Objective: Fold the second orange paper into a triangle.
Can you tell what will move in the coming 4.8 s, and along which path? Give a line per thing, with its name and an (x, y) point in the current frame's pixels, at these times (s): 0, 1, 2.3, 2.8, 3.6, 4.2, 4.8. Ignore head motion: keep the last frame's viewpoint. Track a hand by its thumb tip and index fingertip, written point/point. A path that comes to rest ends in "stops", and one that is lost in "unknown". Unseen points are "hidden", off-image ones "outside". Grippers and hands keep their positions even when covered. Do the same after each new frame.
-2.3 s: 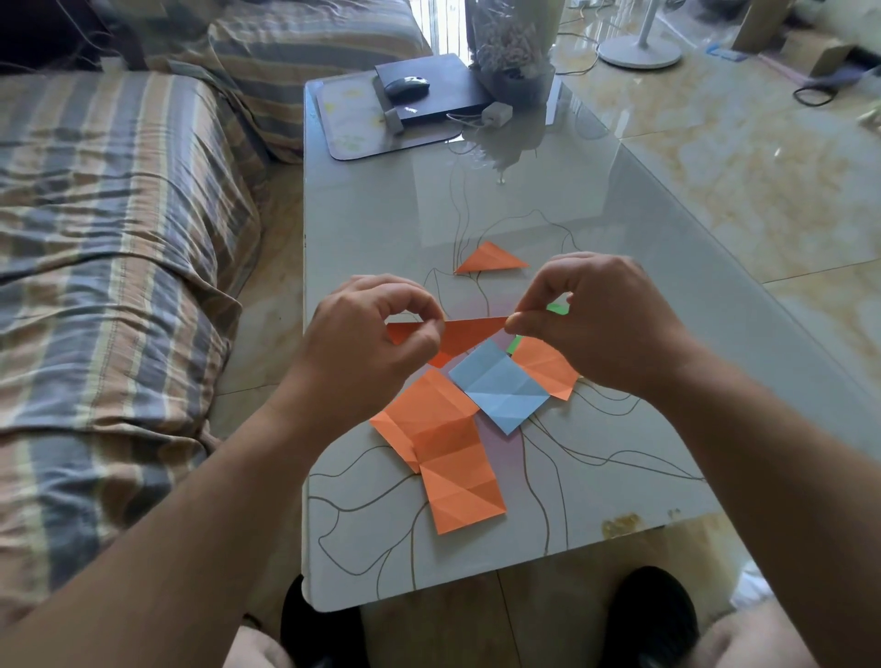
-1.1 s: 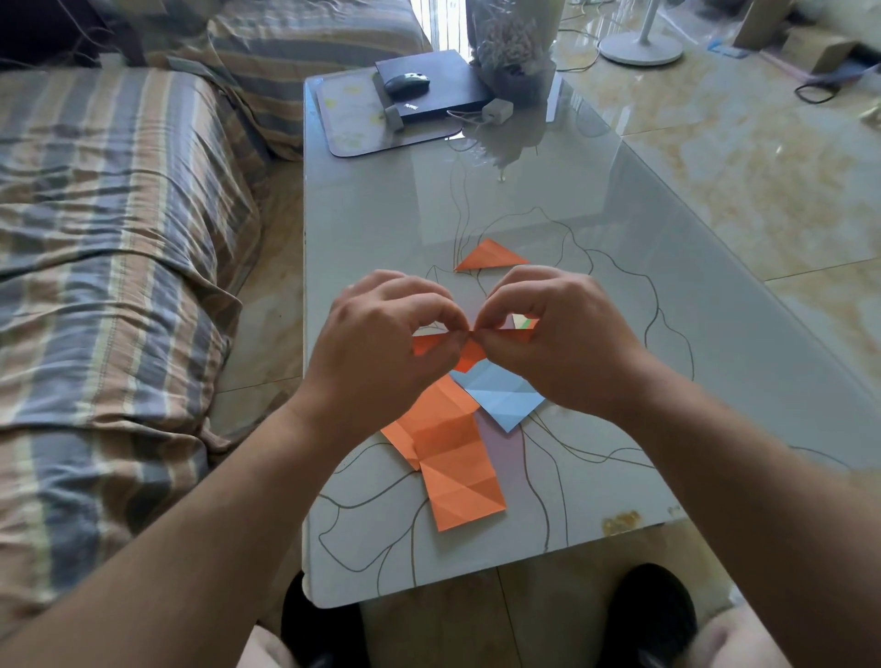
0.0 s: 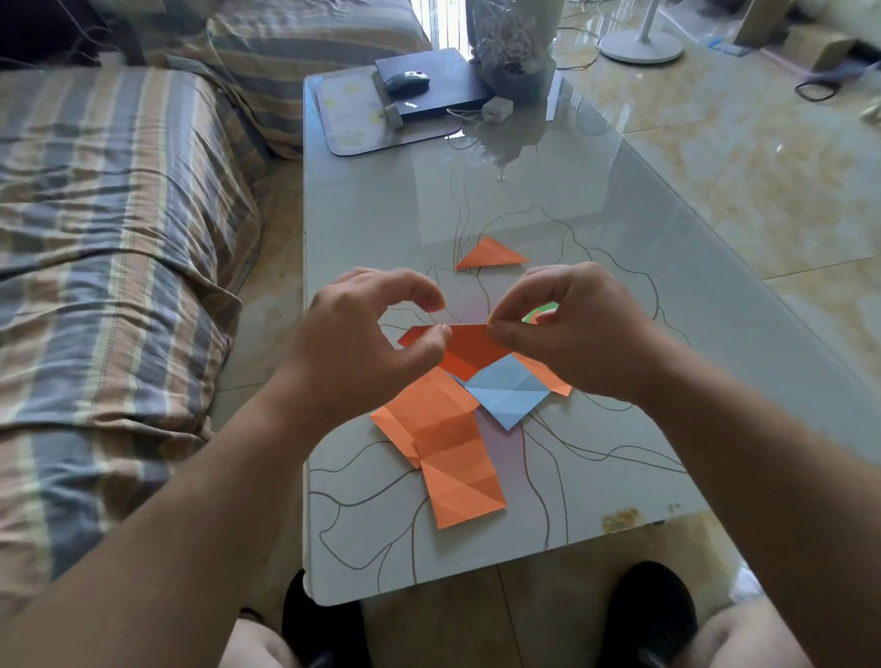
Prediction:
orange square origami paper: (469, 346) (457, 312) (453, 364) (461, 330) (454, 294) (454, 289) (450, 254)
left hand: (440, 323)/(438, 307) (412, 305)/(411, 302) (455, 318)/(447, 288) (434, 296)/(426, 283) (443, 310)/(380, 242) (422, 317)/(449, 298) (445, 304)/(463, 290)
right hand: (493, 328)/(495, 332) (506, 324)/(481, 280) (469, 315)/(468, 296) (492, 319)/(488, 302) (482, 293)/(493, 307) (514, 332)/(470, 320) (482, 303)/(490, 299)

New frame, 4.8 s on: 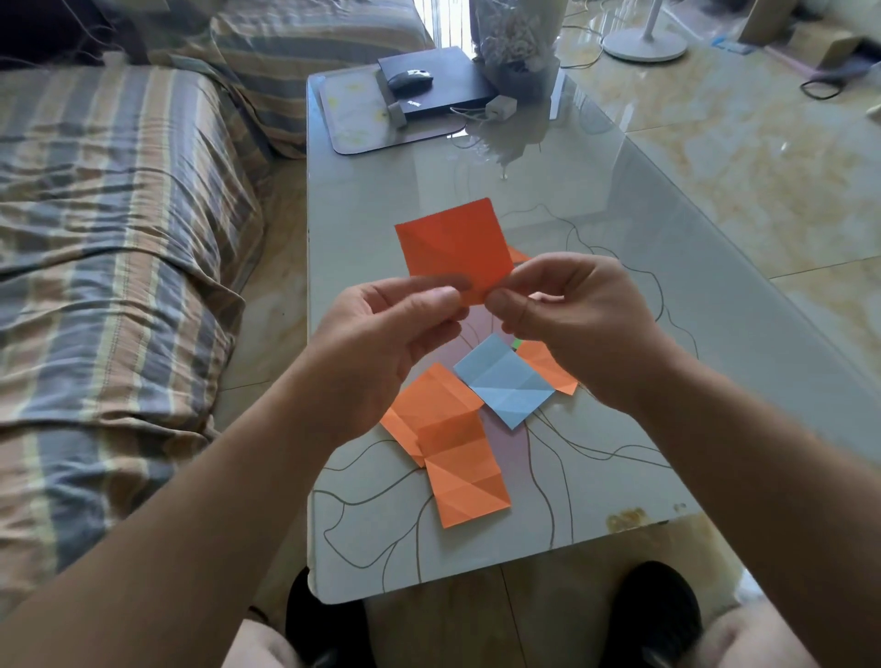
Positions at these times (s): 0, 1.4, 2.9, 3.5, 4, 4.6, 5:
orange square origami paper: (456, 252) (449, 285) (481, 284) (461, 282) (466, 272) (477, 295) (477, 317)
left hand: (451, 302)/(469, 288) (459, 312)/(427, 292) (467, 325)/(460, 317) (467, 325)/(460, 323) (432, 309)/(454, 318) (425, 309)/(436, 321) (421, 307)/(424, 317)
right hand: (488, 301)/(496, 297) (470, 316)/(486, 301) (471, 342)/(475, 325) (467, 334)/(479, 343) (473, 320)/(488, 334) (489, 316)/(497, 334) (464, 353)/(471, 365)

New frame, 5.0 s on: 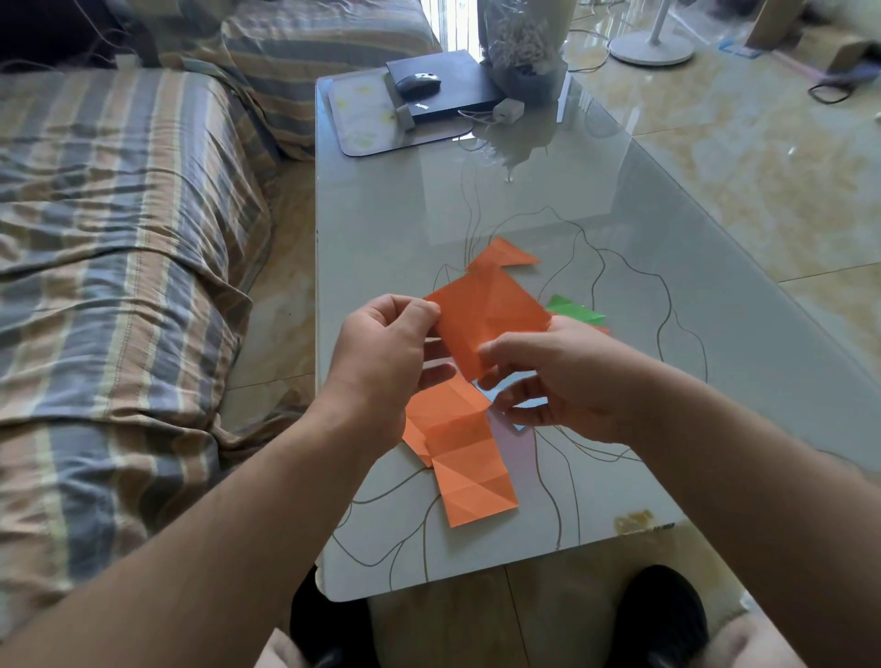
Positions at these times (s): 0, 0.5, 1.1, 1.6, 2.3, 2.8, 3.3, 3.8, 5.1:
orange square origami paper: (486, 317) (491, 383) (501, 399) (492, 386) (485, 382) (507, 384) (507, 388) (507, 394) (512, 388)
left hand: (431, 307)/(434, 317) (475, 342)/(480, 333) (491, 358)/(485, 334) (480, 351)/(486, 350) (471, 331)/(483, 343) (476, 333)/(487, 341) (486, 339)/(495, 336) (486, 337)/(492, 346) (489, 344)/(496, 353)
right hand: (473, 353)/(479, 364) (492, 334)/(487, 347) (497, 325)/(493, 358) (504, 357)/(507, 359) (487, 353)/(487, 357) (488, 328)/(495, 346) (487, 327)/(494, 351) (494, 338)/(494, 353) (497, 330)/(498, 351)

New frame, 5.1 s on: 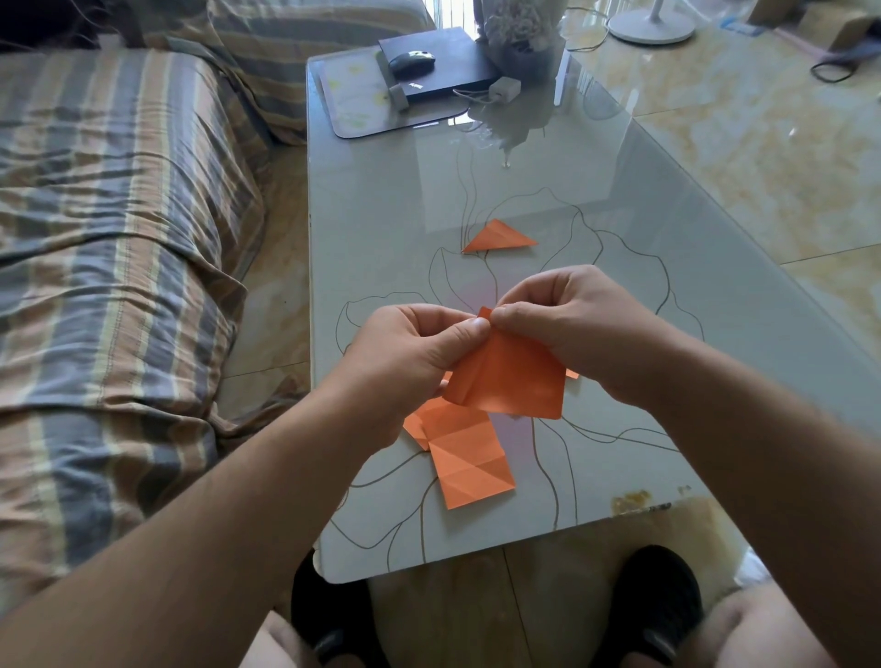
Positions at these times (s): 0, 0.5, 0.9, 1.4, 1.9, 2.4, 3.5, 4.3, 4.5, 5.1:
orange square origami paper: (508, 369) (516, 362) (534, 348) (542, 343) (558, 315) (516, 345) (487, 382) (471, 370) (471, 368) (485, 364)
left hand: (484, 324)/(492, 333) (491, 323)/(491, 344) (496, 335)/(493, 360) (498, 337)/(484, 373) (466, 317)/(454, 350) (468, 321)/(473, 336) (472, 325)/(477, 335) (453, 319)/(456, 331) (458, 313)/(459, 323) (456, 322)/(440, 336)
right hand: (493, 310)/(494, 331) (497, 299)/(499, 314) (511, 287)/(513, 303) (521, 280)/(522, 295) (548, 262)/(548, 269) (514, 291)/(515, 297) (479, 330)/(484, 339) (493, 319)/(496, 330) (496, 316)/(502, 328) (513, 319)/(522, 327)

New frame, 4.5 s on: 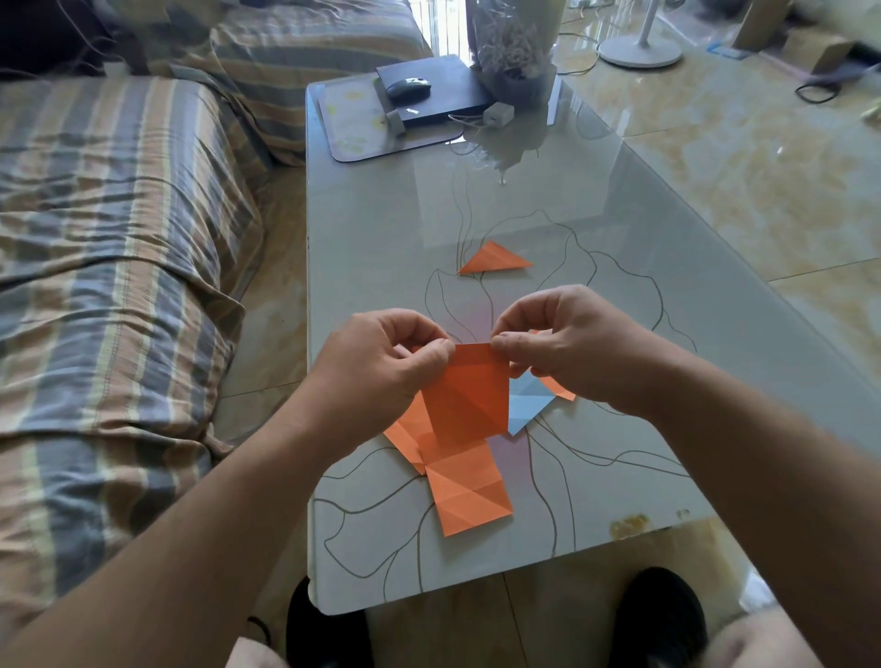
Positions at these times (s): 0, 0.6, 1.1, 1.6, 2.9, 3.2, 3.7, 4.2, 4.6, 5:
orange square origami paper: (467, 394) (480, 390) (494, 419) (436, 353) (479, 320) (496, 360) (515, 390) (481, 410) (469, 412) (462, 406)
left hand: (453, 340)/(454, 350) (451, 348)/(436, 362) (481, 367)/(453, 367) (382, 263)/(385, 286) (457, 359)/(454, 342) (448, 372)/(461, 357) (460, 369)/(472, 330) (460, 355)/(479, 341) (456, 347)/(466, 347) (440, 359)/(460, 350)
right hand: (491, 342)/(496, 353) (508, 345)/(517, 352) (483, 365)/(476, 348) (485, 365)/(482, 322) (488, 320)/(476, 290) (474, 375)/(460, 295) (488, 343)/(489, 355) (473, 356)/(471, 364) (465, 346)/(467, 364) (465, 348)/(463, 359)

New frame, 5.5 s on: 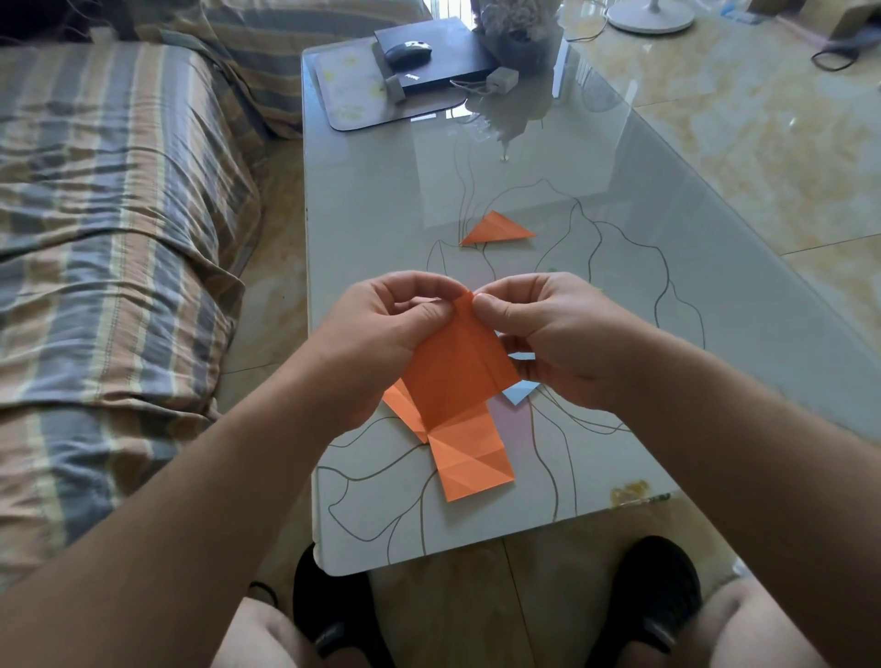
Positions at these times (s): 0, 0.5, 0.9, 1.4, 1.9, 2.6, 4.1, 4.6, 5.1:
orange square origami paper: (458, 364) (475, 374) (478, 378) (481, 381) (480, 373) (499, 375) (505, 379) (500, 397) (490, 390)
left hand: (446, 305)/(468, 304) (465, 311)/(468, 309) (472, 316)/(469, 309) (473, 321)/(472, 314) (463, 307)/(471, 314) (466, 318)/(473, 316) (466, 326)/(476, 335) (473, 330)/(476, 348) (467, 331)/(474, 346)
right hand: (472, 300)/(463, 315) (470, 304)/(475, 318) (480, 308)/(468, 317) (467, 314)/(474, 313) (470, 315)/(480, 297) (480, 328)/(485, 314) (485, 336)/(479, 329) (481, 330)/(481, 348) (480, 323)/(484, 338)

